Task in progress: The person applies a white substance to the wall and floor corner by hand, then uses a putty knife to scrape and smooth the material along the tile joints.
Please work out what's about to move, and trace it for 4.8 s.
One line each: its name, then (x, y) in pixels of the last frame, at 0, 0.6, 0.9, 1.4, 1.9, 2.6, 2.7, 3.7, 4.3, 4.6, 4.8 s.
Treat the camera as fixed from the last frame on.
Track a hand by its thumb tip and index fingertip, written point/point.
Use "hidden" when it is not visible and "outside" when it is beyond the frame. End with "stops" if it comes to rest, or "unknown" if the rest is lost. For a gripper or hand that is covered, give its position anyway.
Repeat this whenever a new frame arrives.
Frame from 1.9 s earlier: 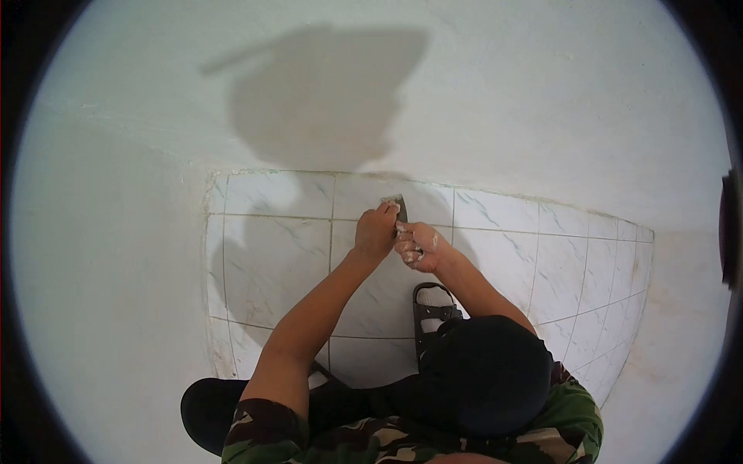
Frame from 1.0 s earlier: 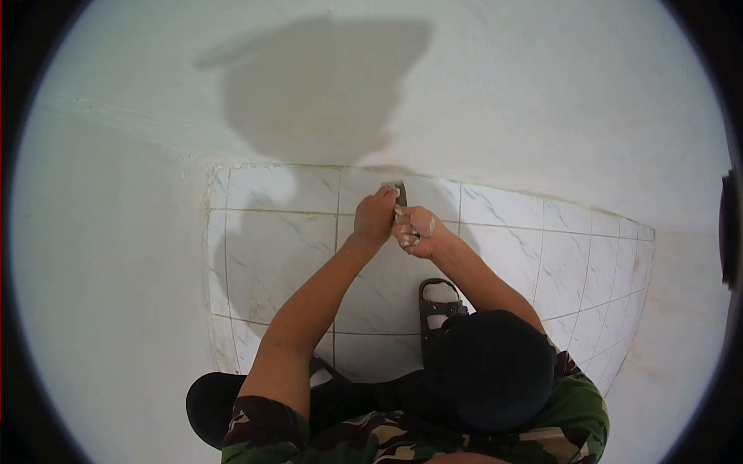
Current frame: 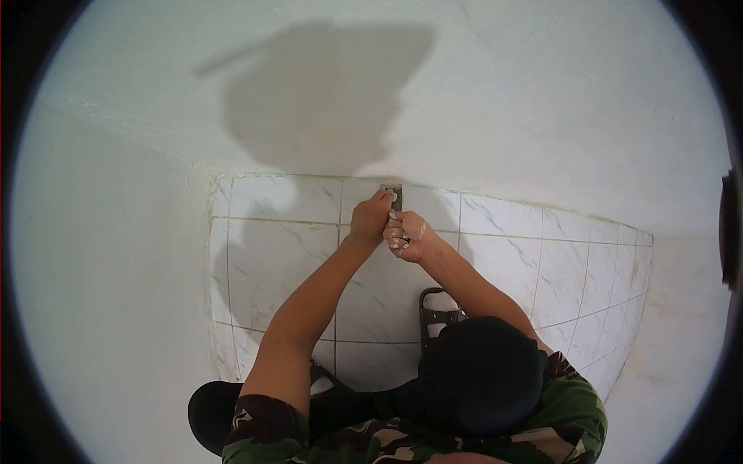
metal putty knife with black handle: (396, 213) (393, 211) (388, 213) (384, 213) (412, 226) (429, 219) (433, 221) (507, 276) (536, 292) (530, 294) (528, 293)
left hand: (391, 214)/(392, 198) (387, 213)/(388, 198) (384, 214)/(384, 200) (382, 210)/(383, 196) (407, 224)/(409, 212) (426, 215)/(428, 203) (425, 218)/(429, 204) (324, 204)/(297, 189) (266, 194)/(240, 192) (381, 196)/(349, 182) (465, 280)/(476, 263)
right hand: (390, 211)/(402, 220) (388, 209)/(398, 218) (382, 208)/(393, 218) (378, 210)/(388, 222) (407, 213)/(420, 227) (427, 217)/(437, 227) (430, 215)/(440, 227) (497, 284)/(499, 293) (527, 296)/(526, 307) (520, 298)/(520, 308) (517, 298)/(517, 307)

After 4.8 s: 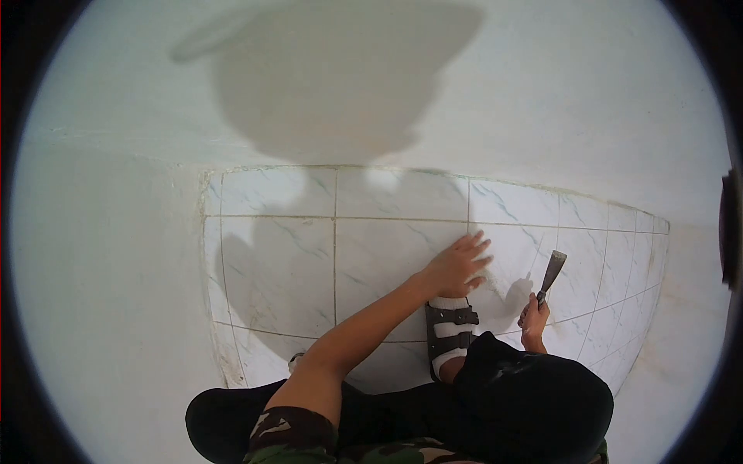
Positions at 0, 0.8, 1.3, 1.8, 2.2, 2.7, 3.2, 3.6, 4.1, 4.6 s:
metal putty knife with black handle: (544, 289) (564, 295) (565, 291) (556, 297) (554, 296) (548, 299) (565, 274) (562, 267) (546, 252) (426, 265)
left hand: (474, 278)/(487, 258) (460, 244)/(459, 223) (476, 218)/(456, 188) (294, 193)/(280, 177) (318, 170)/(286, 148) (323, 206)/(316, 185) (491, 324)/(504, 298) (322, 243)/(313, 220) (230, 313)/(228, 309) (192, 330)/(196, 303)
right hand: (532, 294)/(533, 305) (550, 297)/(549, 309) (553, 291)/(551, 301) (548, 296)/(543, 307) (543, 297)/(540, 309) (535, 299)/(534, 312) (549, 272)/(546, 287) (549, 266)/(548, 281) (532, 260)/(531, 270) (453, 273)/(460, 254)

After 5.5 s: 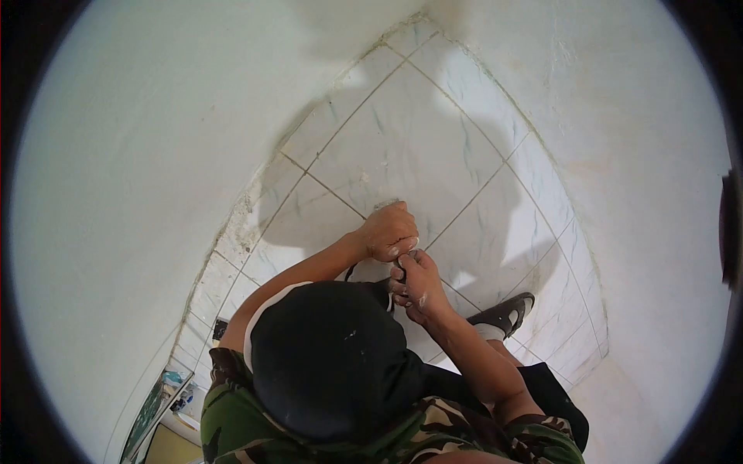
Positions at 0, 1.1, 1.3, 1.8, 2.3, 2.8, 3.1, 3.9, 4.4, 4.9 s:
metal putty knife with black handle: (399, 244) (404, 233) (401, 211) (402, 215) (405, 193) (405, 216) (406, 212) (407, 212) (409, 195) (401, 227)
left hand: (411, 243)/(399, 240) (414, 232)/(404, 228) (413, 212)/(401, 209) (412, 217)/(401, 211) (414, 194)/(404, 189) (415, 216)/(405, 209) (419, 214)/(408, 208) (415, 212)/(406, 207) (419, 200)/(408, 194) (411, 227)/(402, 221)
right hand: (398, 251)/(399, 258) (409, 241)/(409, 246) (410, 220)/(407, 226) (407, 223)/(405, 229) (412, 202)/(411, 209) (413, 221)/(408, 228) (414, 220)/(411, 229) (414, 221)/(411, 230) (417, 205)/(414, 214) (407, 234)/(406, 242)

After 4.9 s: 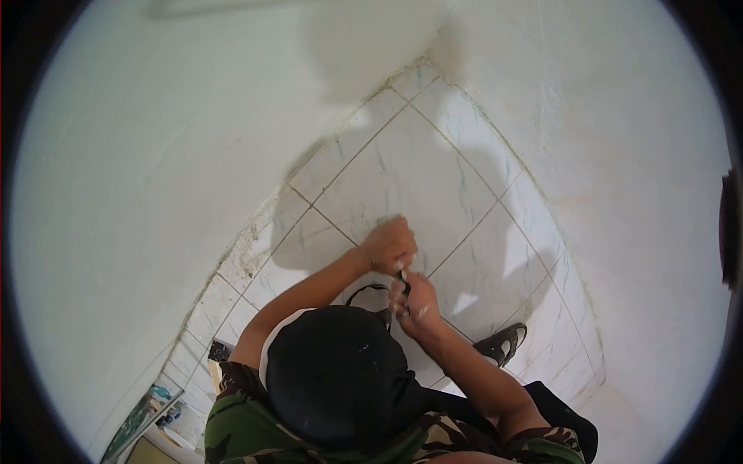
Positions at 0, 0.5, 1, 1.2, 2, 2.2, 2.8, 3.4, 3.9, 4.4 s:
metal putty knife with black handle: (399, 261) (399, 261) (399, 235) (397, 271) (393, 259) (390, 237) (390, 257) (392, 254) (393, 241) (390, 275)
left hand: (408, 262)/(400, 256) (409, 263)/(399, 260) (407, 237)/(399, 235) (406, 266)/(397, 262) (401, 257)/(393, 252) (399, 238)/(391, 235) (400, 257)/(390, 252) (400, 252)/(392, 247) (400, 243)/(391, 239) (399, 274)/(392, 270)
right hand: (405, 268)/(404, 275) (407, 269)/(406, 279) (406, 241)/(405, 248) (403, 276)/(405, 284) (399, 263)/(400, 272) (398, 242)/(398, 252) (396, 263)/(398, 272) (400, 257)/(402, 268) (400, 247)/(401, 255) (397, 279)/(399, 286)

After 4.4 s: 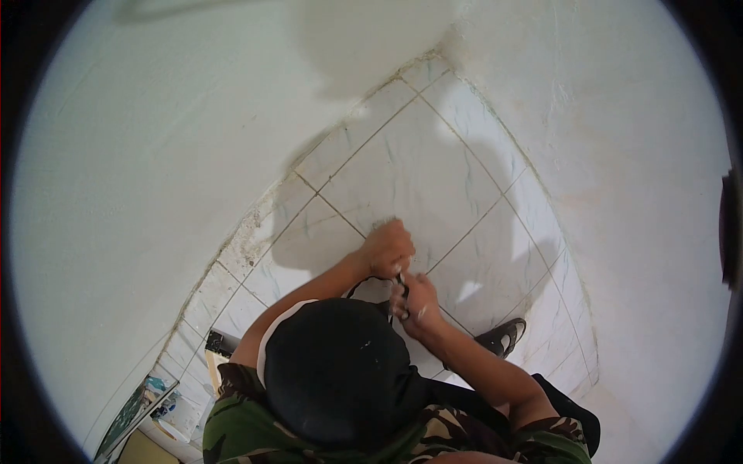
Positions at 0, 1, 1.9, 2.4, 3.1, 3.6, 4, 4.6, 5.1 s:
metal putty knife with black handle: (396, 264) (391, 247) (403, 246) (405, 241) (467, 234) (530, 277) (603, 290) (526, 221) (525, 178)
left hand: (405, 264)/(398, 259) (399, 245)/(392, 241) (408, 247)/(401, 245) (410, 243)/(403, 239) (464, 216)/(473, 188) (446, 124)/(427, 89) (386, 201)/(382, 190) (412, 231)/(427, 217) (440, 143)/(441, 109)
right hand: (404, 269)/(405, 276) (398, 248)/(399, 259) (409, 253)/(410, 263) (414, 247)/(411, 256) (467, 254)/(473, 256) (524, 294)/(530, 294) (614, 304)/(606, 320) (529, 233)/(527, 237) (530, 195)/(530, 196)

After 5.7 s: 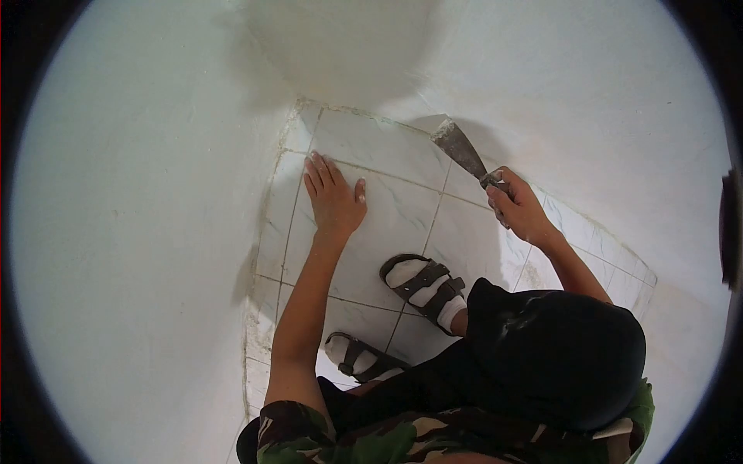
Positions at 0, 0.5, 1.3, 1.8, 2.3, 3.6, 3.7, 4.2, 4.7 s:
metal putty knife with black handle: (478, 171) (466, 181) (457, 195) (455, 194) (453, 195) (423, 186) (407, 176) (385, 165) (379, 157)
left hand: (361, 180)/(324, 158) (410, 209)/(396, 181) (451, 229)/(443, 193) (452, 232)/(439, 195) (453, 236)/(439, 196) (428, 229)/(411, 188) (417, 216)/(396, 176) (389, 201)/(366, 164) (382, 188)/(361, 154)
right hand: (489, 191)/(489, 191) (488, 200)/(479, 181) (476, 222)/(463, 199) (466, 224)/(463, 201) (458, 226)/(466, 202) (429, 211)/(420, 192) (417, 200)/(408, 182) (398, 187)/(385, 171) (393, 178)/(377, 161)

